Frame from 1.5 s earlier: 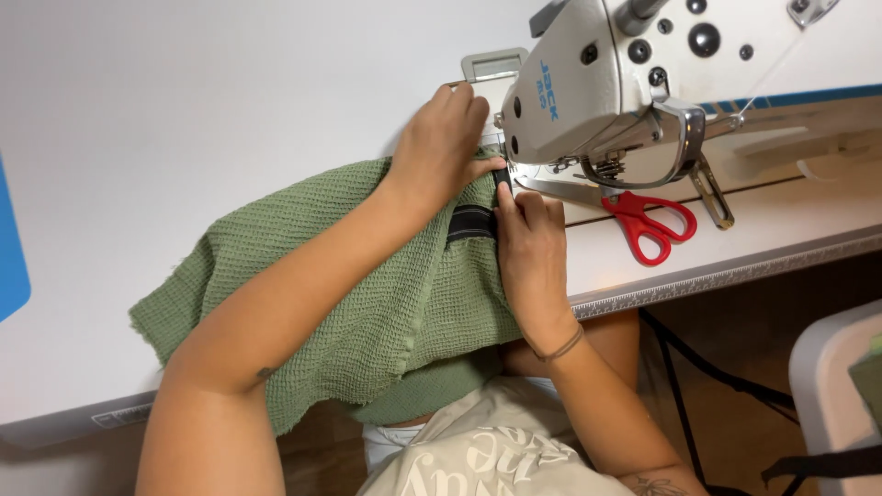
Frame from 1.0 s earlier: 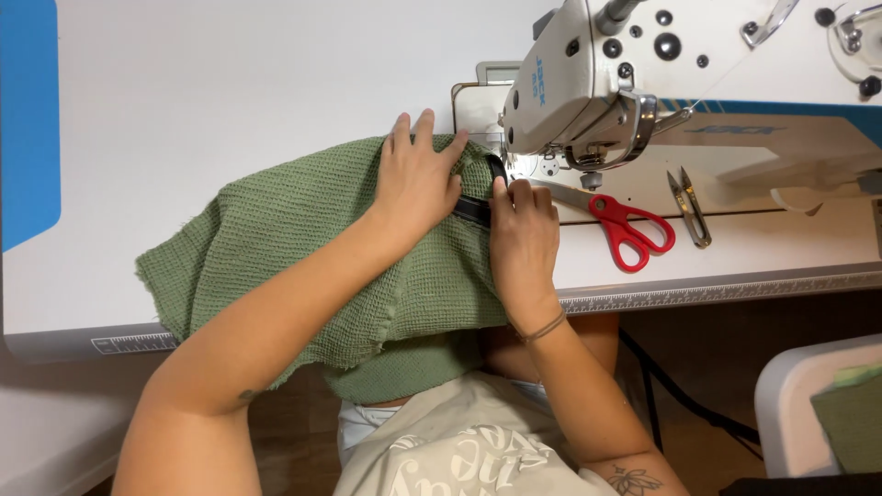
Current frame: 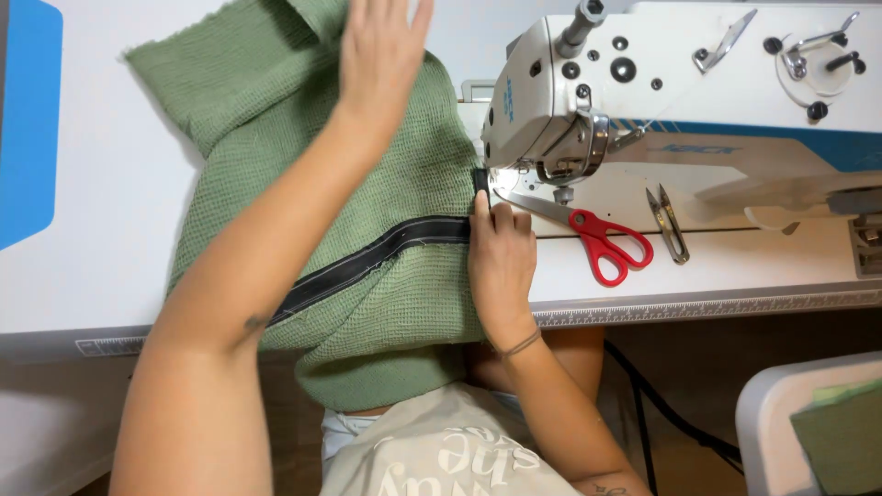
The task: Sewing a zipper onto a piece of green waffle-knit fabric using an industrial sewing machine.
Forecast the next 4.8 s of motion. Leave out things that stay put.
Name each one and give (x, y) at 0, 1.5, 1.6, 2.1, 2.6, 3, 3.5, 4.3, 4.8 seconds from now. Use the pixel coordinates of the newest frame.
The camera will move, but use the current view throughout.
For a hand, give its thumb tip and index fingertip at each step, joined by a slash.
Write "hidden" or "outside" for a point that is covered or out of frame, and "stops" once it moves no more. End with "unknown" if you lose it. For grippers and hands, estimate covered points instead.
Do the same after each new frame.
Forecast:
green waffle-knit fabric with black zipper: (338, 214) (319, 168) (322, 169) (323, 162) (320, 162) (323, 168) (329, 161) (328, 177) (327, 186)
right hand: (476, 216)/(480, 194) (469, 230)/(488, 194) (470, 230)/(486, 197) (468, 225)/(480, 196) (474, 226)/(486, 201) (475, 222)/(484, 195) (476, 223)/(485, 194) (474, 225)/(483, 199) (474, 237)/(488, 216)

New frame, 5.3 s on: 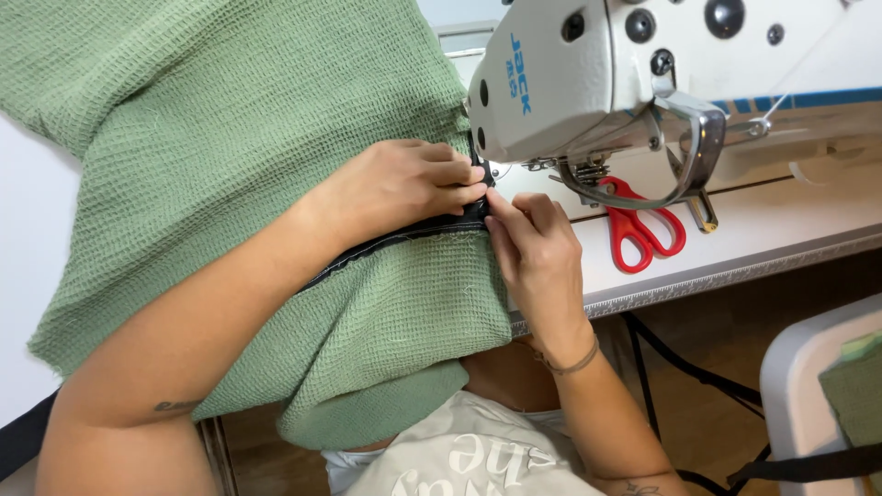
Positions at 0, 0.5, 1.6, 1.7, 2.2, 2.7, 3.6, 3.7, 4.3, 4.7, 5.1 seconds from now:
green waffle-knit fabric with black zipper: (262, 200) (264, 213) (275, 217) (275, 214) (272, 220) (281, 222) (285, 227) stops
left hand: (468, 209)/(466, 195) (458, 210)/(463, 190) (460, 196)/(458, 182) (460, 193)/(459, 178) (450, 177)/(460, 165) (452, 173)/(464, 161) (460, 172)/(456, 169) (459, 175)/(459, 171) (466, 184)/(463, 172) (461, 173)/(457, 163) (459, 169)/(460, 161)
right hand: (492, 216)/(492, 191) (468, 225)/(472, 200) (482, 234)/(486, 178) (519, 230)/(526, 180) (806, 233)/(803, 172) (800, 231)/(800, 177) (797, 209)/(761, 186) (797, 209)/(761, 185) (769, 210)/(802, 177) (762, 211)/(809, 178) (786, 197)/(771, 204)

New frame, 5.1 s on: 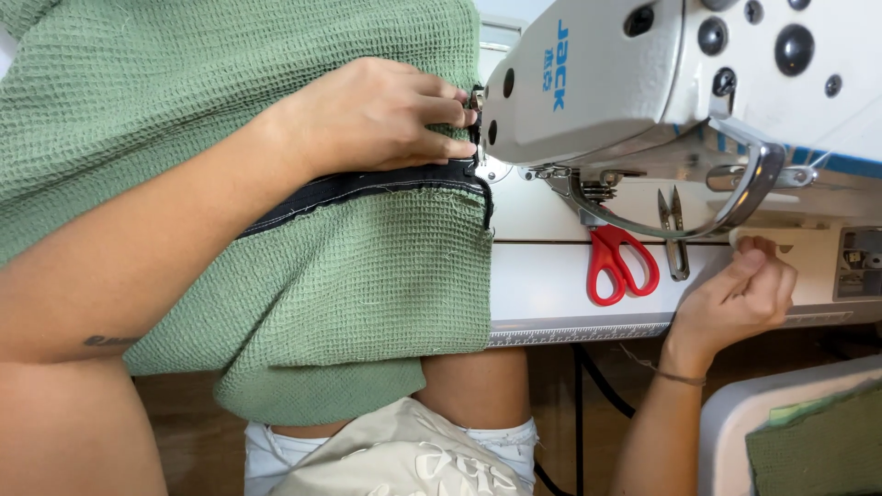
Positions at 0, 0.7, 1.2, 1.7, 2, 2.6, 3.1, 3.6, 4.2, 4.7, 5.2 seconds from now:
green waffle-knit fabric with black zipper: (255, 179) (250, 179) (208, 164) (193, 137) (195, 146) (197, 137) (171, 124) (172, 138) (145, 137) (124, 148) (90, 134)
red-handled scissors: (606, 237) (606, 237) (598, 236) (565, 270) (533, 259) (502, 224) (485, 226) (521, 217) (632, 170) (504, 163) (504, 163)
left hand: (458, 158)/(460, 150) (460, 161)/(453, 146) (437, 180)/(439, 147) (413, 188)/(425, 136) (417, 148)/(429, 118) (404, 102)/(390, 143) (377, 141)/(344, 175) (383, 128)/(355, 160) (372, 86)/(363, 124) (326, 153)/(328, 155) (250, 176)/(288, 188)
right hand: (769, 261)/(750, 265) (705, 274)/(703, 261) (603, 286)/(619, 257) (565, 327)/(595, 323) (550, 298)/(558, 314) (530, 259)/(533, 297) (518, 264)/(524, 291) (535, 279)/(564, 272) (660, 212)/(659, 188) (414, 181)/(420, 168) (422, 210)/(437, 235)

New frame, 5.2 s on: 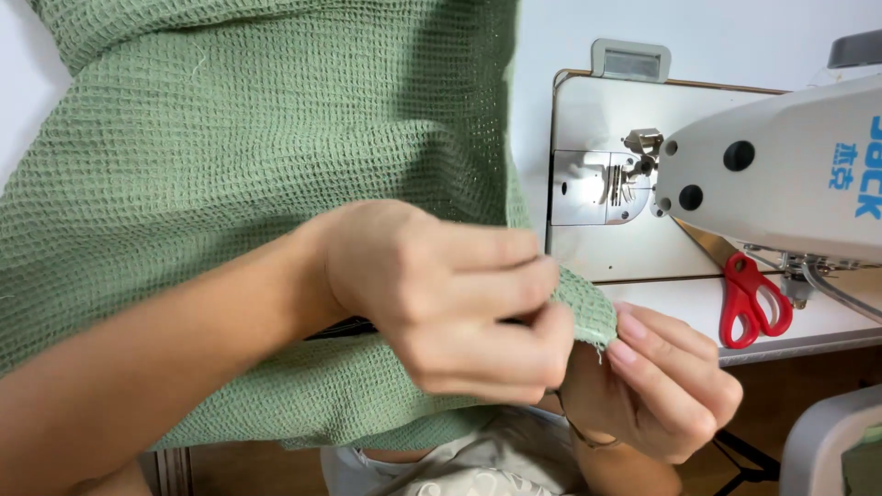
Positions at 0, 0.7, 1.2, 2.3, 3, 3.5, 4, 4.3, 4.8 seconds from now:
green waffle-knit fabric with black zipper: (289, 214) (329, 194) (338, 197) (331, 197) (322, 195) (323, 199) (304, 208) (296, 213) (294, 216)
left hand: (556, 350)/(535, 325) (622, 268)/(621, 255) (661, 331)/(695, 321) (625, 307)/(619, 325) (616, 226)/(588, 256) (585, 263)/(595, 262) (543, 271)/(531, 269) (534, 286)/(475, 279) (537, 292)/(482, 283)
right hand: (604, 321)/(627, 355) (604, 335)/(603, 316) (625, 388)/(623, 373) (614, 360)/(598, 349) (624, 344)/(609, 297) (552, 332)/(600, 298) (576, 345)/(565, 352) (543, 362)/(535, 365) (519, 353)/(558, 353)

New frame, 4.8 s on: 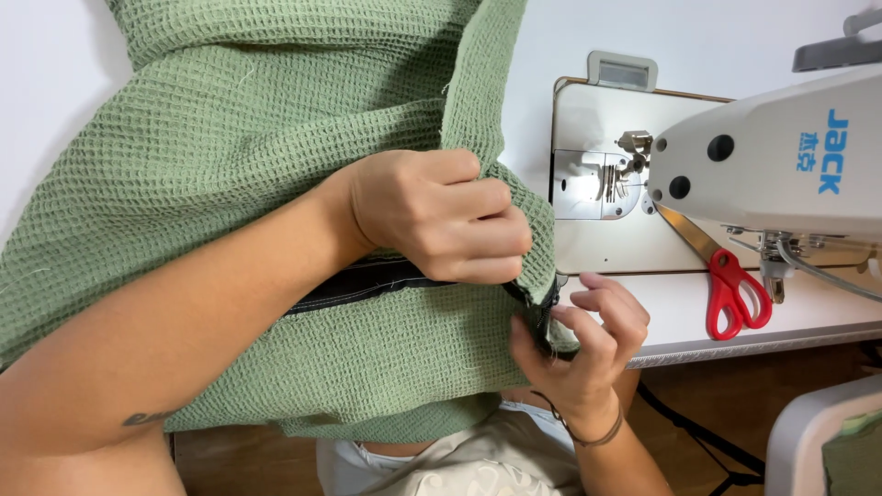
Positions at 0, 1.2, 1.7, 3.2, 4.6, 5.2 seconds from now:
green waffle-knit fabric with black zipper: (303, 214) (351, 258) (328, 318) (370, 355) (239, 314) (222, 326)
left hand: (523, 240)/(477, 246) (512, 161)/(536, 40) outside (117, 446)/(127, 464) outside (224, 413)/(165, 318)
right hand: (530, 319)/(565, 312) (592, 316)/(609, 280) (594, 379)/(591, 368) (566, 459)/(590, 438) (564, 50)/outside (468, 468)/(479, 409)

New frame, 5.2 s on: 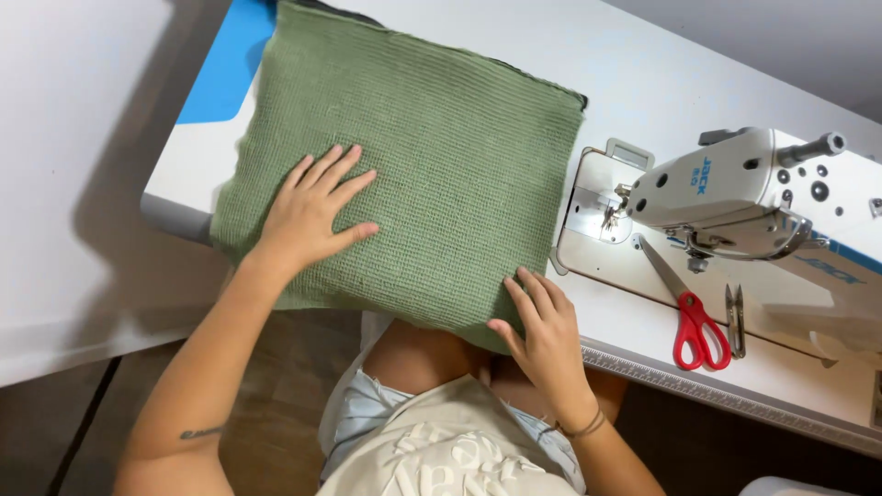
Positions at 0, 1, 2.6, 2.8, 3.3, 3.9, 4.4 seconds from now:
green waffle-knit fabric with black zipper: (402, 179) (386, 192) (392, 214) (412, 208) (415, 204) (468, 196) (452, 185)
left hand: (381, 226)/(375, 172) (251, 205)/(225, 170) (270, 159)/(234, 209) (273, 182)/(247, 198) (607, 201)/(584, 182) (622, 215)/(633, 194) (604, 210)/(625, 198)
right hand: (488, 317)/(505, 281) (391, 23)/(385, 15) unknown

